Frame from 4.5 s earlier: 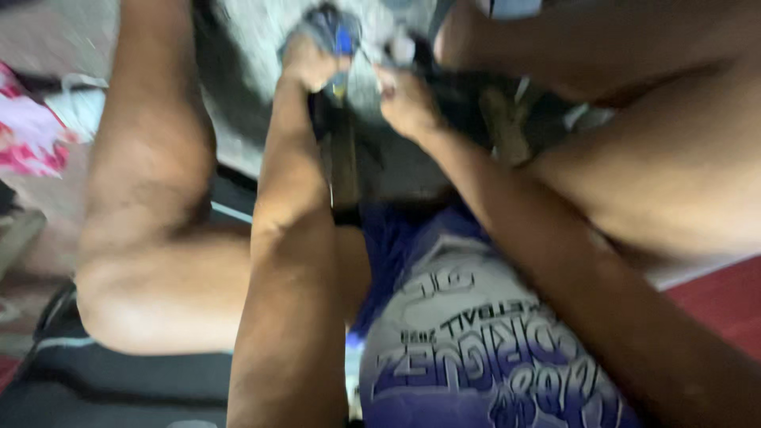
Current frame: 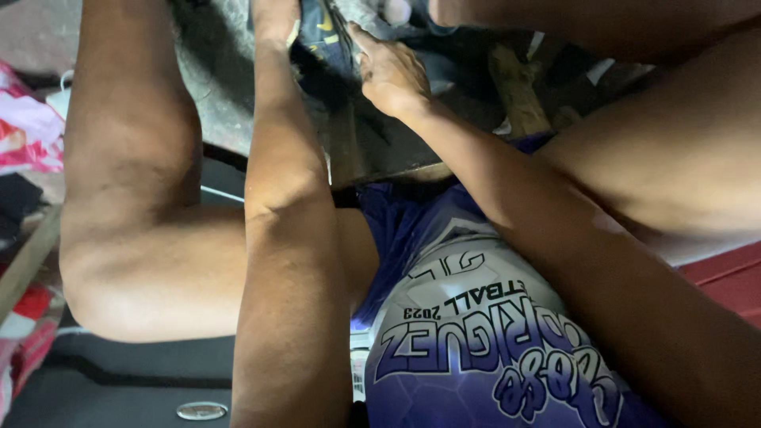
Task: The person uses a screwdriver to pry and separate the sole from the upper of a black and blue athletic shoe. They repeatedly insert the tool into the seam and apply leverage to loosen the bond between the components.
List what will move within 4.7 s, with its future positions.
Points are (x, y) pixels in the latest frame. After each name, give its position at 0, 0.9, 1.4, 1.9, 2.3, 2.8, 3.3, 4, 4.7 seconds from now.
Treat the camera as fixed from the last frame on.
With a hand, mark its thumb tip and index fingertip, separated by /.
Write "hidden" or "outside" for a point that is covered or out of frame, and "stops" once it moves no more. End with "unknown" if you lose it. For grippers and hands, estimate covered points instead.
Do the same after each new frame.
black and blue athletic shoe: hidden (320, 36) (326, 26) (295, 10) (250, 41) (375, 410) outside outside outside
yellow and black screwdriver: (356, 53) (355, 56) (351, 30) (384, 24) (432, 7) (517, 370) outside outside outside
right hand: (367, 64)/(355, 28) (367, 60)/(351, 27) (358, 33)/(353, 6) outside (414, 62)/(416, 16) outside/(479, 308) outside/(520, 373) outside outside/(564, 374)

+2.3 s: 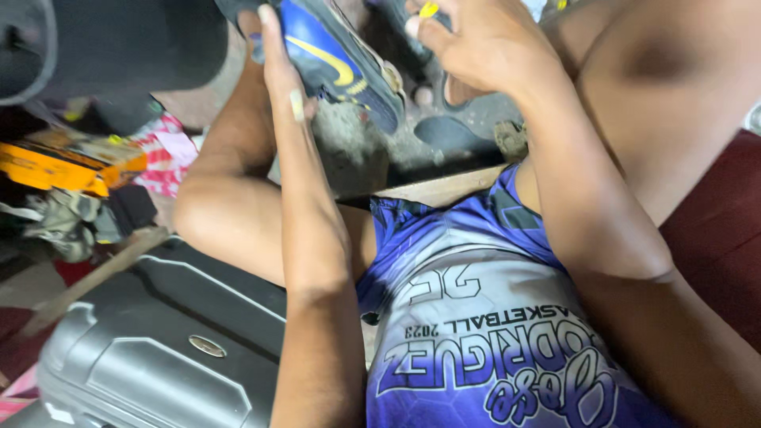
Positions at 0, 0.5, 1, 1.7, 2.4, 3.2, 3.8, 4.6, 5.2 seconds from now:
black and blue athletic shoe: (333, 62) (360, 164) (369, 198) (368, 213) (369, 187) (367, 179) (309, 152) (217, 142) (261, 142)
yellow and black screwdriver: (428, 11) (429, 80) (468, 117) (483, 142) (490, 125) (511, 106) (468, 124) (430, 161) (536, 158)
left hand: (266, 18)/(305, 11) (407, 198)/(389, 168) (461, 248)/(444, 191) (480, 243)/(466, 196) (444, 244)/(453, 211) (450, 221)/(457, 186) (287, 200)/(301, 132) (341, 139)/(343, 118) (392, 162)/(373, 154)
right hand: (417, 35)/(422, 21) (418, 119)/(423, 91) (448, 173)/(443, 126) (466, 214)/(447, 150) (462, 186)/(467, 125) (482, 152)/(487, 117) (476, 155)/(445, 125) (448, 192)/(426, 139) (566, 191)/(556, 151)

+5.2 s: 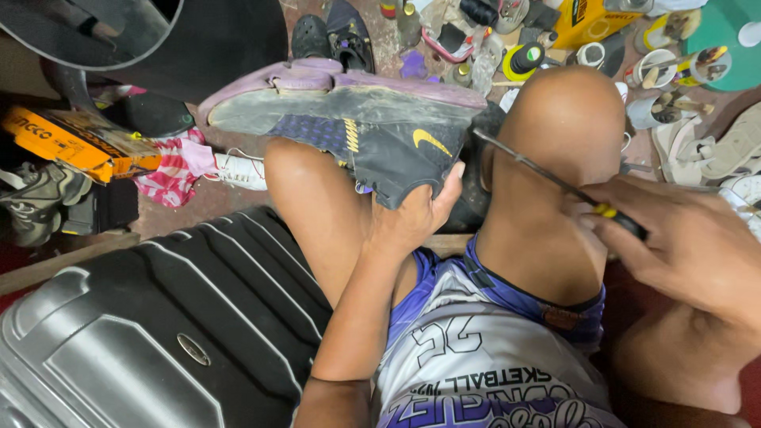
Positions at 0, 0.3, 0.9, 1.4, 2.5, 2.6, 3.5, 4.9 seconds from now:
black and blue athletic shoe: (363, 125) (399, 141) (417, 111) (406, 105) (375, 155) (375, 151) (385, 150) (384, 151)
yellow and black screwdriver: (571, 193) (577, 115) (549, 120) (495, 135) (417, 177) (421, 175) (422, 181) (414, 185)
left hand: (460, 168)/(446, 159) (485, 216)/(479, 196) (470, 213)/(454, 164) (410, 149)/(404, 118) (389, 161)/(378, 179) (390, 157)/(385, 178) (400, 154)/(394, 179) (396, 147)/(387, 175)
right hand: (592, 221)/(586, 191) (533, 163)/(556, 136) (488, 166)/(521, 135) (450, 172)/(486, 138) (420, 178)/(417, 166) (420, 178)/(418, 166) (424, 185)/(424, 173) (415, 183)/(418, 169)

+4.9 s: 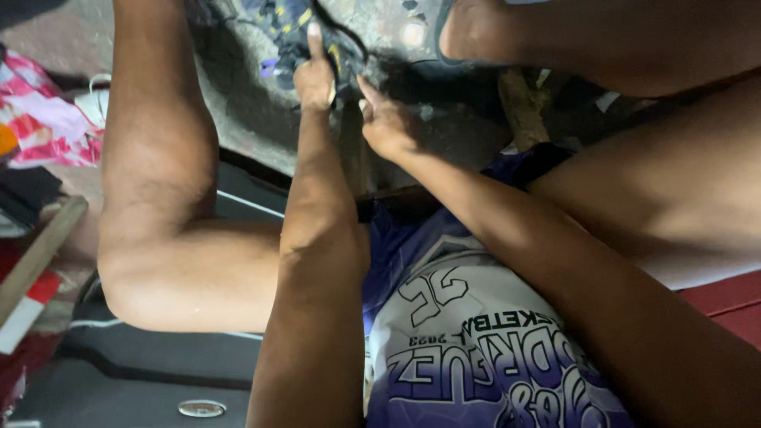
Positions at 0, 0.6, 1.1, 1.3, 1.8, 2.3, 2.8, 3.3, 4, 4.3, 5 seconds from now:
black and blue athletic shoe: (300, 38) (309, 29) (319, 42) (314, 49) (316, 47) (300, 32) (305, 30) (313, 45) (308, 40) (305, 38) (291, 36)
yellow and black screwdriver: (364, 102) (381, 105) (383, 99) (382, 105) (374, 112) (374, 92) (366, 94) (384, 86) (367, 120) (382, 110) (369, 84)
left hand: (314, 30)/(322, 70) (323, 24)/(322, 57) (326, 28)/(328, 50) (328, 32)/(329, 58) (329, 30)/(332, 58) (317, 21)/(325, 56) (324, 23)/(330, 49) (321, 26)/(328, 61) (331, 28)/(335, 67) (329, 34)/(326, 58) (307, 26)/(319, 30)
right hand: (363, 100)/(360, 71) (371, 85)/(364, 68) (383, 102)/(372, 66) (385, 105)/(378, 76) (368, 89)/(362, 77) (379, 94)/(372, 67) (368, 89)/(361, 65) (383, 94)/(367, 69) (365, 89)/(358, 73) (371, 84)/(362, 75) (372, 89)/(357, 53)

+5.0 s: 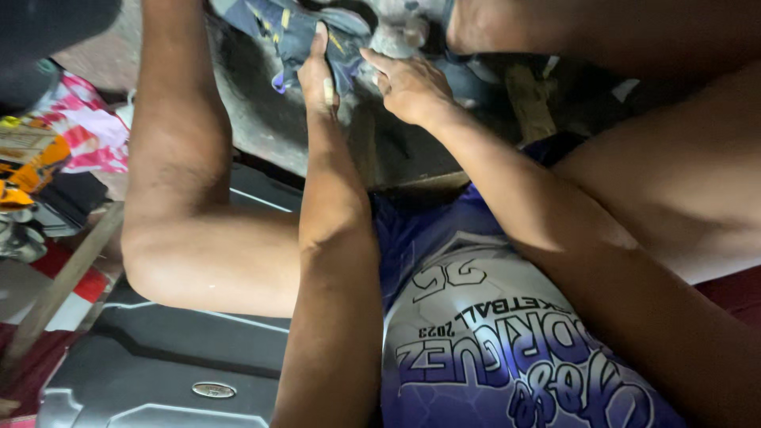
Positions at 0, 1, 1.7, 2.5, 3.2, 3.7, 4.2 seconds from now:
black and blue athletic shoe: (307, 38) (324, 40) (325, 41) (328, 35) stops
yellow and black screwdriver: (378, 76) (381, 83) (384, 81) (387, 74) (389, 69) (393, 94) (383, 77)
left hand: (321, 27)/(333, 32) (337, 34)/(342, 35) (332, 28)/(350, 36) (335, 19)/(355, 30) stops
right hand: (381, 81)/(366, 47) (388, 90)/(375, 51) (389, 87)/(377, 50) (391, 77)/(378, 41) (395, 72)/(380, 38) (377, 66)/(371, 40) (385, 73)/(378, 40)

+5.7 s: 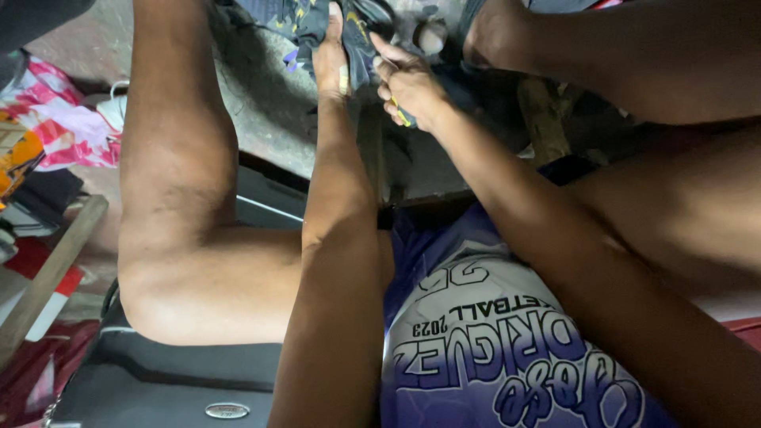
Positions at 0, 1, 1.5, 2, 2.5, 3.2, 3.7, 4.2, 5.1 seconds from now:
black and blue athletic shoe: (323, 26) (324, 28) (320, 26) (326, 27) (328, 28) (324, 154) (335, 215) (342, 182) (301, 157)
yellow and black screwdriver: (395, 97) (388, 75) (386, 71) (392, 58) (398, 35) (389, 72) (364, 145) (308, 37) (341, 84)
left hand: (331, 9)/(351, 21) (336, 11)/(340, 21) (331, 15)/(345, 19) (337, 10)/(351, 20) (320, 7)/(338, 19) (220, 145)/(269, 88) (165, 253)/(296, 149) (375, 210)/(347, 184) (245, 172)/(257, 134)
right hand: (376, 67)/(368, 40) (391, 74)/(378, 37) (390, 73)/(374, 38) (396, 59)/(380, 25) (385, 39)/(391, 12) (355, 139)/(335, 41) (348, 226)/(299, 139) (304, 71)/(309, 77) (360, 152)/(333, 93)

